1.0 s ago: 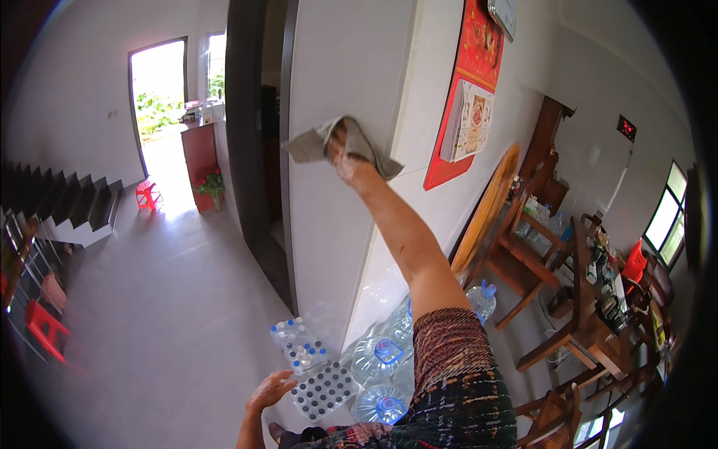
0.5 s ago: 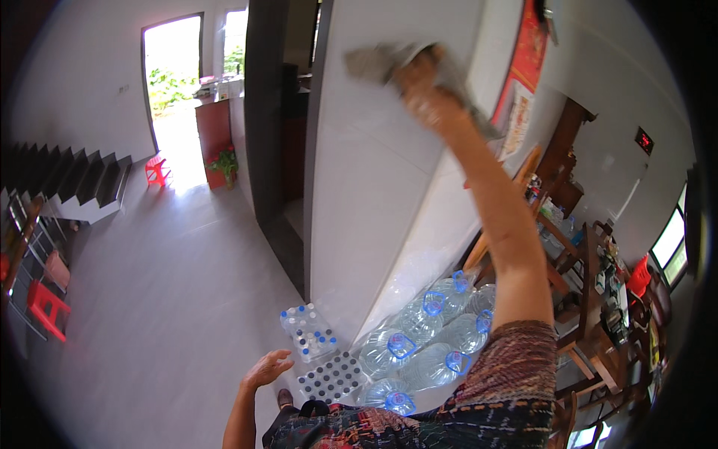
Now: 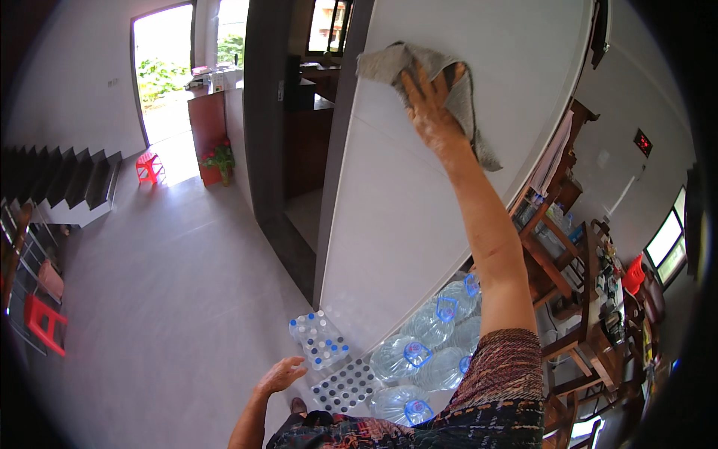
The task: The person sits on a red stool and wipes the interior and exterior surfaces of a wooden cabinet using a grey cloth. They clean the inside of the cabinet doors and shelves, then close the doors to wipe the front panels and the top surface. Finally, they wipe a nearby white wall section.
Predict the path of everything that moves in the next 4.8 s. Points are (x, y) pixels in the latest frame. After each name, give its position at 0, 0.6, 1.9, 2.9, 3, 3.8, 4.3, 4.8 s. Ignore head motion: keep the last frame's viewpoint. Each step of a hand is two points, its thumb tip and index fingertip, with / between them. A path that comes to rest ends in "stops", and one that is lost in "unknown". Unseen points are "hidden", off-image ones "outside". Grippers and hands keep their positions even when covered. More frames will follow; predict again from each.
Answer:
grey cleaning cloth: (432, 84) (399, 131) (485, 188) (450, 124) (445, 120) (367, 96) (354, 147) (366, 178)
left hand: (305, 371)/(303, 361) (265, 370)/(265, 363) (296, 391)/(292, 381) (243, 352)/(243, 345) (236, 353)/(237, 346) (234, 277)/(236, 274) (241, 240)/(245, 240) (254, 207)/(259, 207)
right hand: (413, 110)/(406, 78) (393, 149)/(379, 128) (462, 212)/(465, 186) (424, 146)/(423, 110) (418, 141)/(418, 109) (368, 116)/(359, 92) (343, 157)/(348, 141) (357, 178)/(366, 173)

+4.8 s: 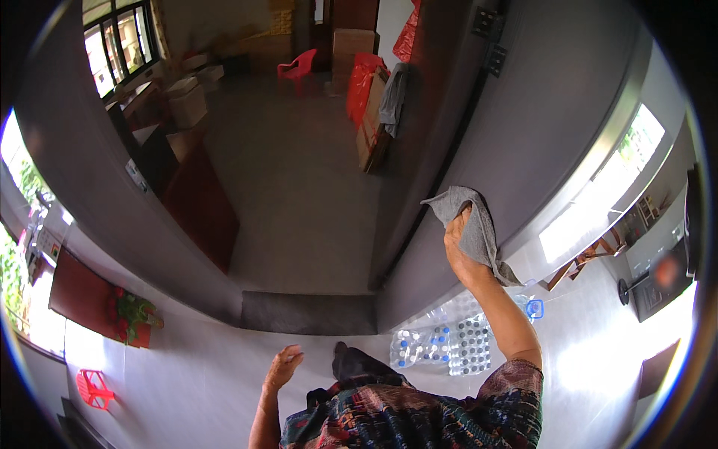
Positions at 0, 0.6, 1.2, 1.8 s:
grey cleaning cloth: (473, 227) (408, 179) (434, 140) (399, 171)
left hand: (302, 357)/(298, 348) (267, 284)/(267, 279) (270, 209)/(271, 208) (283, 163)/(281, 166)
right hand: (456, 233)/(459, 218) (391, 174)/(391, 167) (425, 143)/(423, 129) (388, 168)/(387, 166)

